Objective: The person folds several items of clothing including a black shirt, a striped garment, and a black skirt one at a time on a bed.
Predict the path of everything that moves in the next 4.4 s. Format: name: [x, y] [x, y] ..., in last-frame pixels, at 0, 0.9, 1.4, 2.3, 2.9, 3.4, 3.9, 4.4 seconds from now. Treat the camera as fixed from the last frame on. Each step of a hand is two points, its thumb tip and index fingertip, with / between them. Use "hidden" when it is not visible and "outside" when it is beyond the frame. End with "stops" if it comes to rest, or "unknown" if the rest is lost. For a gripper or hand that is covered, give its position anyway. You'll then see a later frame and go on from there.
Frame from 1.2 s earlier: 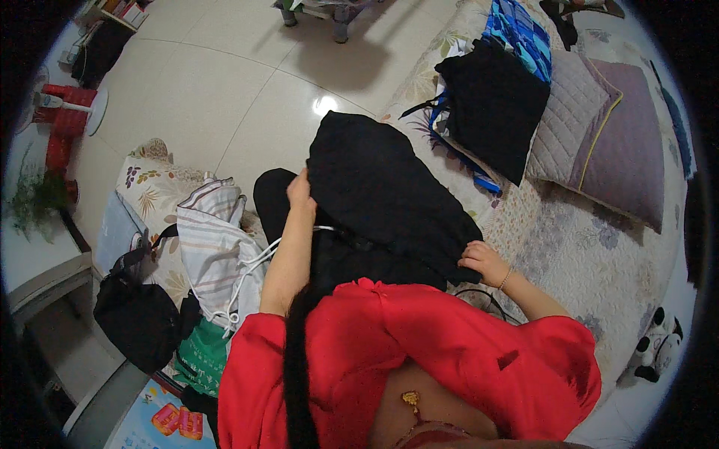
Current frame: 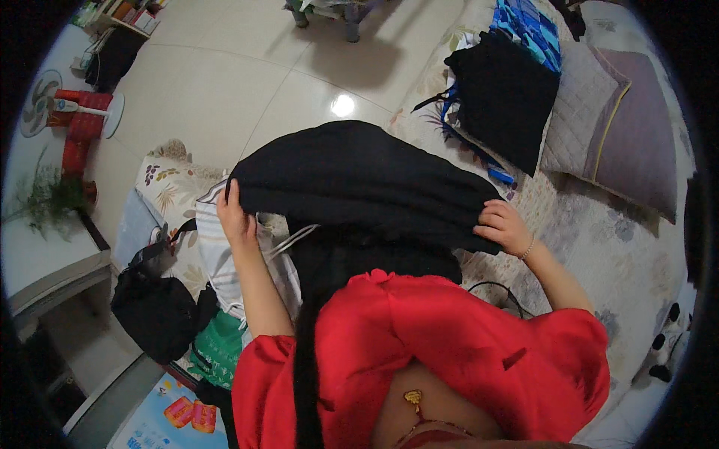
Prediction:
folded black garment: [359, 182] [363, 195] [347, 169] [347, 173] [472, 63] [509, 104] stops
left hand: [240, 180]/[243, 178] [270, 184]/[272, 195] [262, 211]/[263, 218] [261, 221]/[266, 216] [297, 9]/[310, 0] [412, 157]/[416, 157] [368, 214]/[369, 209] [374, 215]/[375, 208]
right hand: [487, 236]/[477, 230] [466, 202]/[458, 201] [446, 155]/[444, 158] [438, 157]/[429, 162] [597, 144]/[596, 122] [454, 184]/[448, 178] [486, 83]/[491, 63] [488, 63]/[495, 52]

